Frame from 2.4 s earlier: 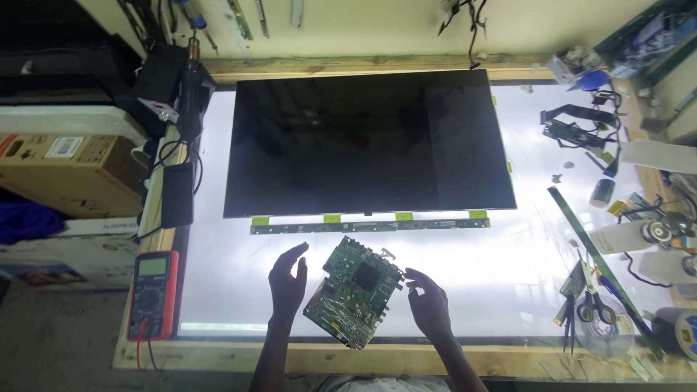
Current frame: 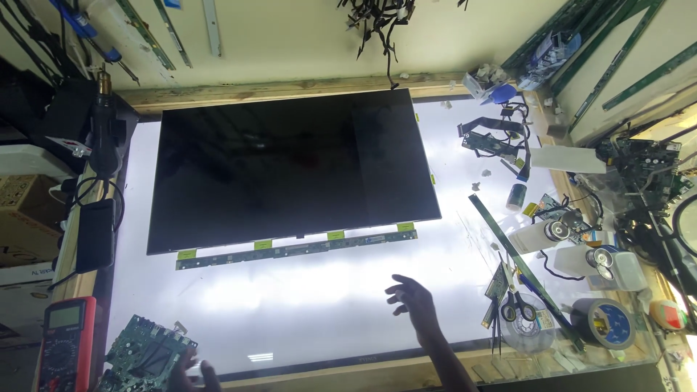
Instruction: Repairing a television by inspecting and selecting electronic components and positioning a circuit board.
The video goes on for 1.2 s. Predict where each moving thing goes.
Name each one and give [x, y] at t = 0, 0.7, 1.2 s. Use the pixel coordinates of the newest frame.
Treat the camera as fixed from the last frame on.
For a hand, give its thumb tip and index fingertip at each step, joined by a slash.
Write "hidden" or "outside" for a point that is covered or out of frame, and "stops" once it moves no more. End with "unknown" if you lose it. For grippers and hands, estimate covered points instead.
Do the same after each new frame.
green circuit board: [147, 357] [156, 345] [156, 345]
left hand: [203, 361]/[188, 346] [292, 309]/[294, 296] [290, 240]/[271, 220]
right hand: [397, 291]/[393, 277] [431, 230]/[429, 209] [426, 230]/[425, 211]

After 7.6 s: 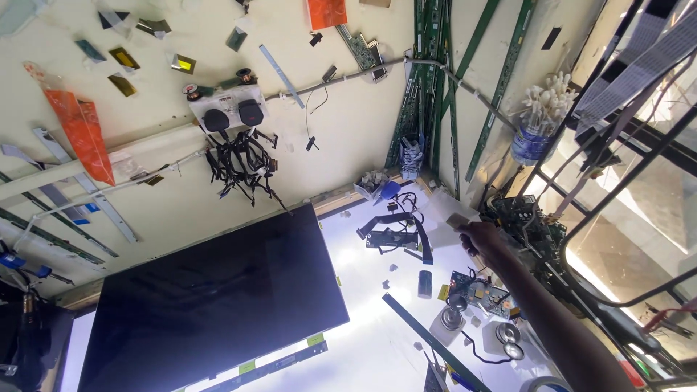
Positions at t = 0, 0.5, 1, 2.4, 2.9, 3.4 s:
black flat ribbon cable: [405, 217] [405, 217] [391, 215] [341, 262] hidden hidden
right hand: [456, 228]/[459, 234] [421, 221]/[420, 225] [405, 234]/[418, 233] unknown

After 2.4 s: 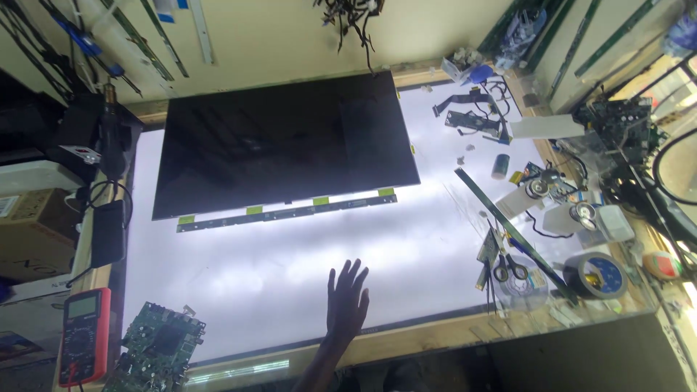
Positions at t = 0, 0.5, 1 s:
left hand: [365, 288]/[368, 268] [389, 294]/[390, 270] [380, 284]/[387, 256]

